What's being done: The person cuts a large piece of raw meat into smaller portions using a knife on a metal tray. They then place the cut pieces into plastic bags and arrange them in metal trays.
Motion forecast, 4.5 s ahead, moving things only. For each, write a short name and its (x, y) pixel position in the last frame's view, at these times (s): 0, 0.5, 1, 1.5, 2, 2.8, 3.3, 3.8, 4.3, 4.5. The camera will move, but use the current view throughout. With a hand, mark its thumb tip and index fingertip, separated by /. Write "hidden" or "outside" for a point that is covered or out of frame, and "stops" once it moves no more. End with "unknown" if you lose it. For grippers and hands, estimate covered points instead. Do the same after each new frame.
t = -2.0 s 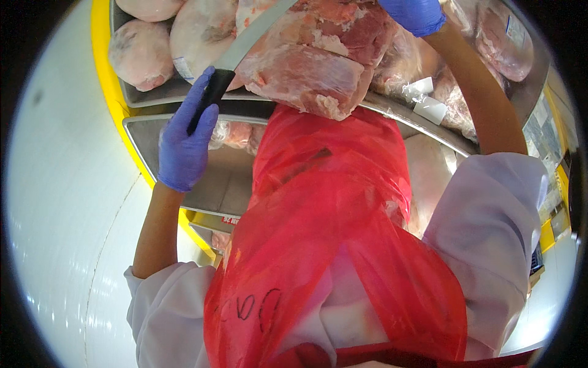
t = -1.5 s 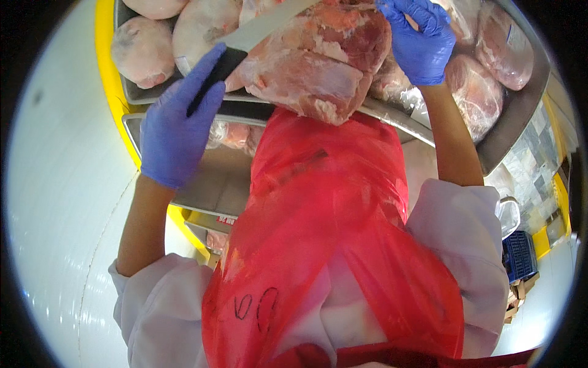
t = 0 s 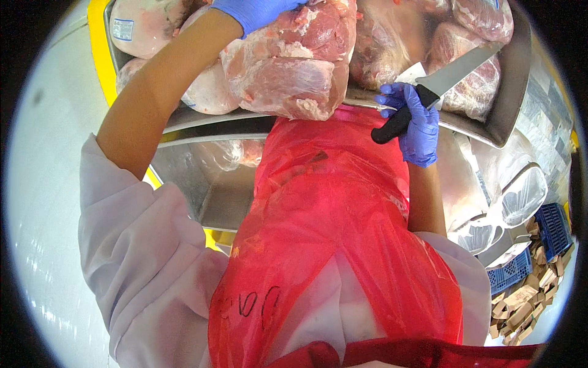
black-handled butcher knife: (441, 81) (451, 91) (449, 89) (441, 80) (436, 69) (440, 72) (433, 68) (441, 69) (434, 63) (436, 65)
left hand: outside (296, 3)/outside outside outside outside outside (269, 27)/(290, 8) (221, 52)/(240, 31) (248, 32)/(264, 15) (253, 30)/(268, 14)
right hand: (409, 87)/(395, 84) (418, 95)/(406, 94) (419, 91)/(407, 91) (413, 83)/(400, 85) (408, 78)/(398, 80) (411, 79)/(401, 82) (407, 77)/(397, 80) (416, 76)/(407, 79) (411, 71)/(402, 74) (413, 72)/(404, 75)

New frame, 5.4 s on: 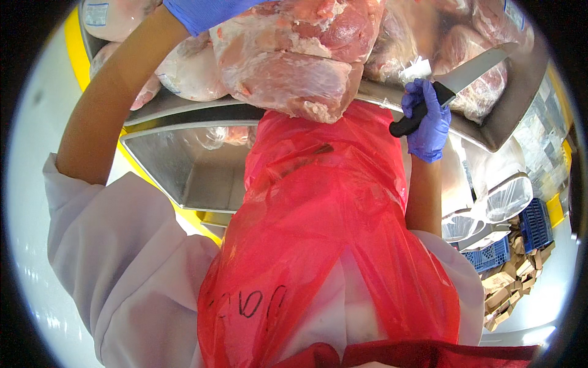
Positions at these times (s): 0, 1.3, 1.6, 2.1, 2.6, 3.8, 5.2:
black-handled butcher knife: (455, 81) (461, 91) (467, 77) (392, 36) (180, 67) (232, 49) (228, 42)
left hand: outside outside outside (348, 104)/(339, 62) (144, 129)/(145, 97) (194, 122)/(197, 79) (190, 101)/(193, 56)
right hand: (427, 83)/(418, 82) (433, 92)/(421, 89) (439, 82)/(421, 77) (365, 55)/(337, 47) (357, 24)/outside outside outside

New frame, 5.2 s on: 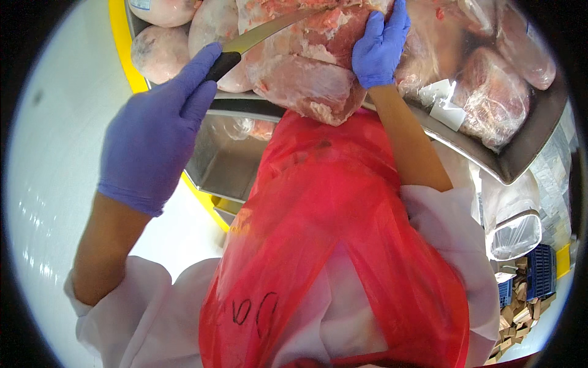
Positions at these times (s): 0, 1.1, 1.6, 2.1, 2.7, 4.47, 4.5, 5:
black-handled butcher knife: (243, 43) (206, 66) (184, 59) (196, 65) (217, 57) (253, 81) (252, 83) (255, 87)
left hand: (206, 87)/(214, 52) (175, 115)/(178, 80) (142, 110)/(148, 74) (150, 125)/(156, 82) (173, 108)/(183, 65) (245, 124)/(235, 96) (246, 125)/(235, 97) (252, 128)/(239, 100)
right hand: (380, 11)/outside (379, 8)/outside (378, 8)/outside (379, 9)/outside (377, 9)/outside outside outside outside

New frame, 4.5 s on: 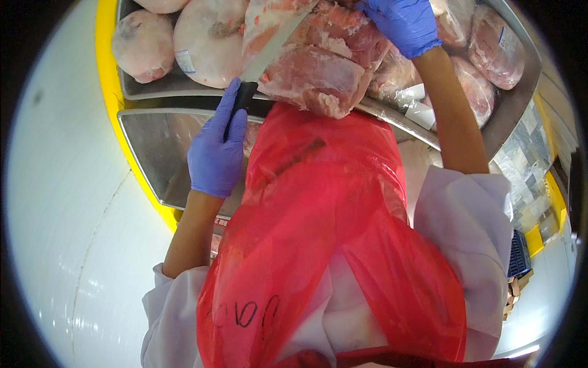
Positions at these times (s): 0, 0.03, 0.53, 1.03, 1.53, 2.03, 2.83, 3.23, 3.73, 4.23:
black-handled butcher knife: (258, 66) (257, 68) (257, 74) (255, 72) (259, 68) (257, 68) (261, 66) (260, 70) (402, 77) (464, 170)
strip of clear plastic wrap: hidden hidden hidden hidden hidden (420, 1) (459, 38) (447, 77) (448, 172) (373, 195)
left hand: (243, 111)/(236, 80) (243, 112)/(235, 81) (247, 118)/(236, 87) (243, 117)/(232, 88) (245, 112)/(235, 83) (243, 112)/(233, 86) (248, 111)/(236, 88) (244, 119)/(233, 96) (351, 109)/(356, 81) (444, 158)/(451, 146)
right hand: (365, 1)/outside outside outside outside outside outside (508, 69)/(509, 62) (476, 98)/(472, 91) (442, 200)/(441, 197) (363, 195)/(360, 195)

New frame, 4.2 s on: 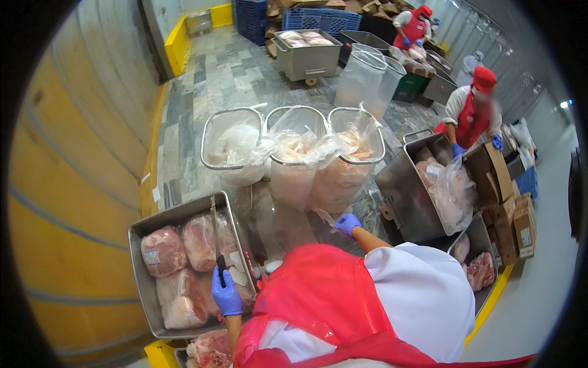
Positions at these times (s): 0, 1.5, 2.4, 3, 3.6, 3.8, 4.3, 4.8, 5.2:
black-handled butcher knife: (218, 243) (220, 262) (213, 251) (207, 295) outside outside outside outside outside
large bone-in raw pork leg: (211, 351) (211, 351) (211, 351) (211, 351) (211, 351) (211, 351) (211, 351) (211, 351) (222, 364)
strip of clear plastic wrap: (325, 218) (344, 188) (322, 151) hidden hidden hidden hidden hidden hidden
left hand: (225, 272)/(219, 267) (226, 291)/(221, 284) (226, 274)/(220, 272) (234, 309)/(222, 314) outside outside outside outside outside
right hand: (332, 227)/(335, 227) (358, 177)/(353, 169) (315, 134)/(320, 132) (241, 159)/(243, 146) (196, 286)/(182, 276) (201, 284)/(188, 273) (211, 276)/(202, 263) (221, 307)/(225, 302) (229, 320)/(249, 329)

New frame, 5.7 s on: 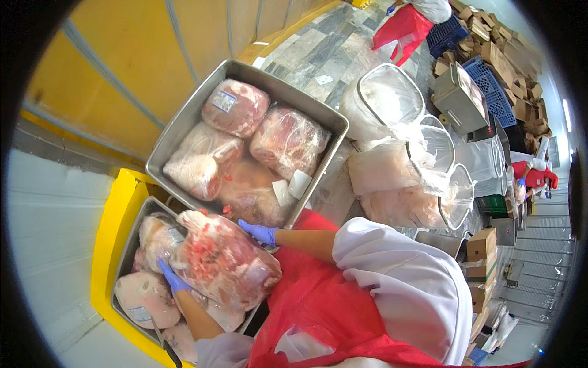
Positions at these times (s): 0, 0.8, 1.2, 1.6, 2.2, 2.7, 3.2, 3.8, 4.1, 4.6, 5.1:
large bone-in raw pork leg: (226, 260) (242, 267) (249, 272) (255, 268) (270, 255) (263, 268) (265, 274) (274, 285) (271, 280) (280, 321) (280, 321)
left hand: (160, 258)/(168, 252) (187, 271)/(196, 261) (208, 281)/(214, 271) (224, 282)/(226, 273) (260, 277)/(257, 266) (279, 298)/(264, 296) (310, 287)/(285, 292) (325, 307)/(301, 315) (315, 297)/(293, 300) (310, 294)/(299, 284) (259, 234)/(258, 225)
right hand: (237, 222)/(233, 237) (237, 219)/(227, 225) (241, 221)/(232, 231) (262, 221)/(257, 228) (235, 197)/(233, 211) (207, 254)/(210, 261) (218, 309)/(240, 309) (219, 312)/(241, 313) (211, 278)/(231, 281) (195, 263)/(216, 260) (184, 119)/(196, 133)

